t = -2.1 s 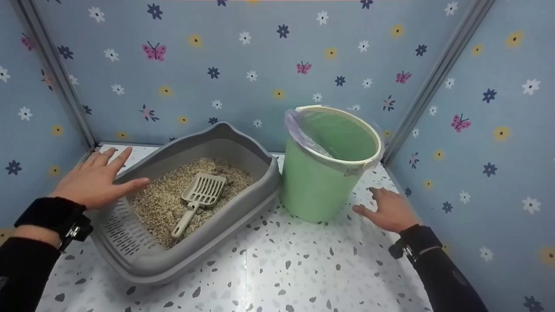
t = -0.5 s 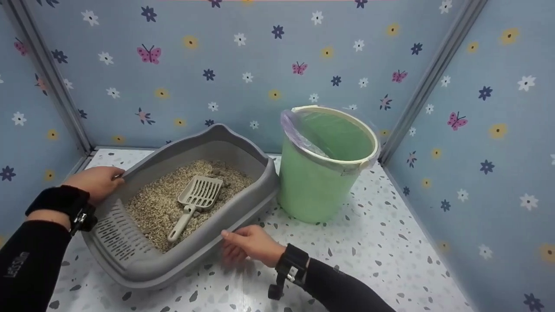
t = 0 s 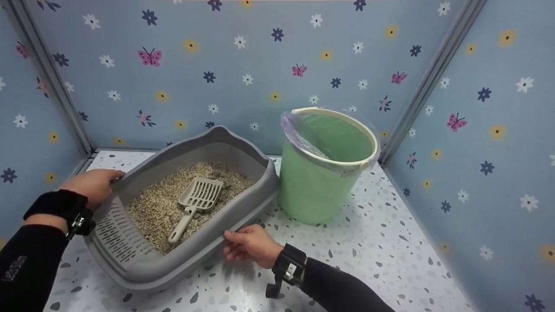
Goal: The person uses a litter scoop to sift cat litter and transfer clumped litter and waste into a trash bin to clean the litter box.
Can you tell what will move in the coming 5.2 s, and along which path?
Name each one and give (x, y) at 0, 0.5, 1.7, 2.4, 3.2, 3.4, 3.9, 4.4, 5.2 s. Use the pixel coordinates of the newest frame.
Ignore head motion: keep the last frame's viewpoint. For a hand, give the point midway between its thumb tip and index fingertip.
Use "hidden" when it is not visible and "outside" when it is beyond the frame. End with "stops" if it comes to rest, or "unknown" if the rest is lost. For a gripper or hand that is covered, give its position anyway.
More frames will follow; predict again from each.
gray plastic litter box: (180, 210) (187, 212) (215, 212) (226, 214) (232, 215) stops
beige slotted litter scoop: (197, 200) (197, 200) (197, 200) (197, 200) (197, 200) (197, 200) (197, 200) (219, 200) (222, 196)
left hand: (110, 175) (115, 186) (149, 207) (165, 214) (169, 198) (173, 194) stops
right hand: (217, 236) (233, 232) (274, 219) (284, 215) (291, 215) (291, 208) (251, 223) (245, 224) (243, 222)

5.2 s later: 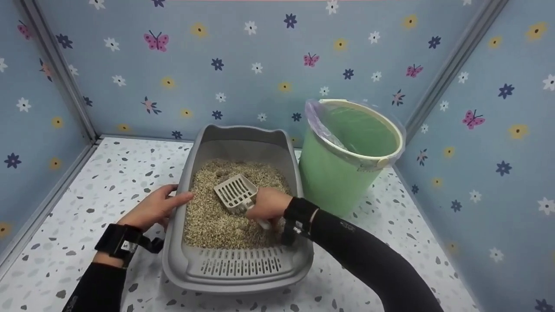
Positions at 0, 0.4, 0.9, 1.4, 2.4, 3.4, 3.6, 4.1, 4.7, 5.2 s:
beige slotted litter scoop: (240, 196) (233, 185) (253, 157) (248, 154) (227, 173) (220, 165) (215, 166) (216, 182) (231, 168) (242, 169)
right hand: (250, 215) (247, 201) (266, 158) (262, 154) (238, 182) (233, 169) (224, 173) (231, 189) (248, 171) (254, 171)

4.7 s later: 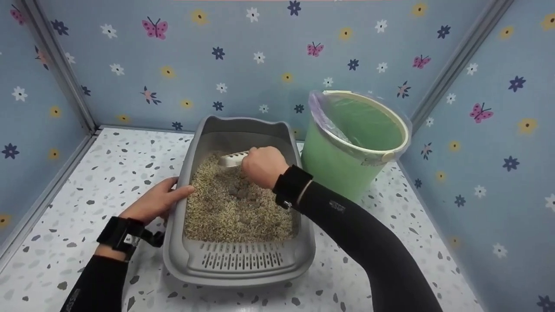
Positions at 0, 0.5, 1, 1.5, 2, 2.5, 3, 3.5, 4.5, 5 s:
beige slotted litter scoop: (232, 161) (244, 162) (249, 175) (252, 153) (259, 168) (262, 166) (259, 158) (263, 167) (273, 168) (271, 172)
right hand: (249, 163) (256, 164) (267, 171) (265, 153) (270, 161) (274, 160) (265, 142) (266, 147) (276, 146) (285, 153)

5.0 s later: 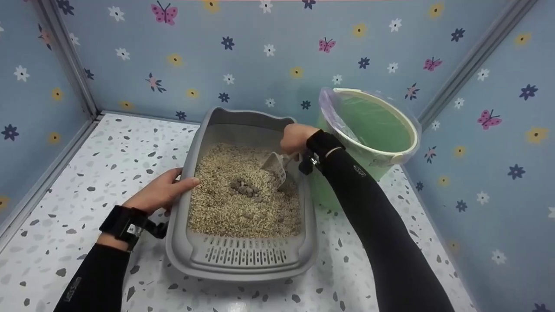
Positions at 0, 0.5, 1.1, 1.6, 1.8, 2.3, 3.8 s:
beige slotted litter scoop: (277, 168) (269, 171) (267, 172) (260, 176) (250, 179) (234, 182) (224, 184)
right hand: (291, 149) (280, 154) (280, 153) (271, 163) (262, 169) (248, 174) (240, 182)

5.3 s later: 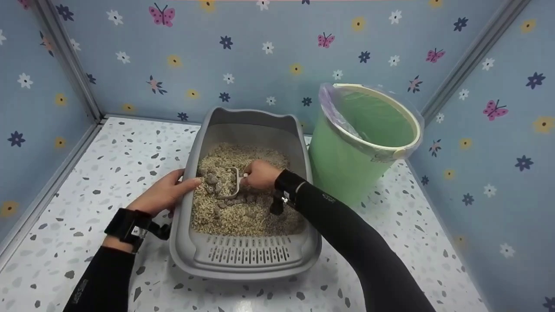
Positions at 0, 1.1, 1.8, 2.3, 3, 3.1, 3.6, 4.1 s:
beige slotted litter scoop: (226, 182) (224, 181) (223, 178) (223, 178) (223, 177) (224, 174) (226, 171) (245, 155)
right hand: (242, 176) (240, 174) (240, 174) (240, 172) (241, 173) (242, 173) (247, 168) (267, 158)

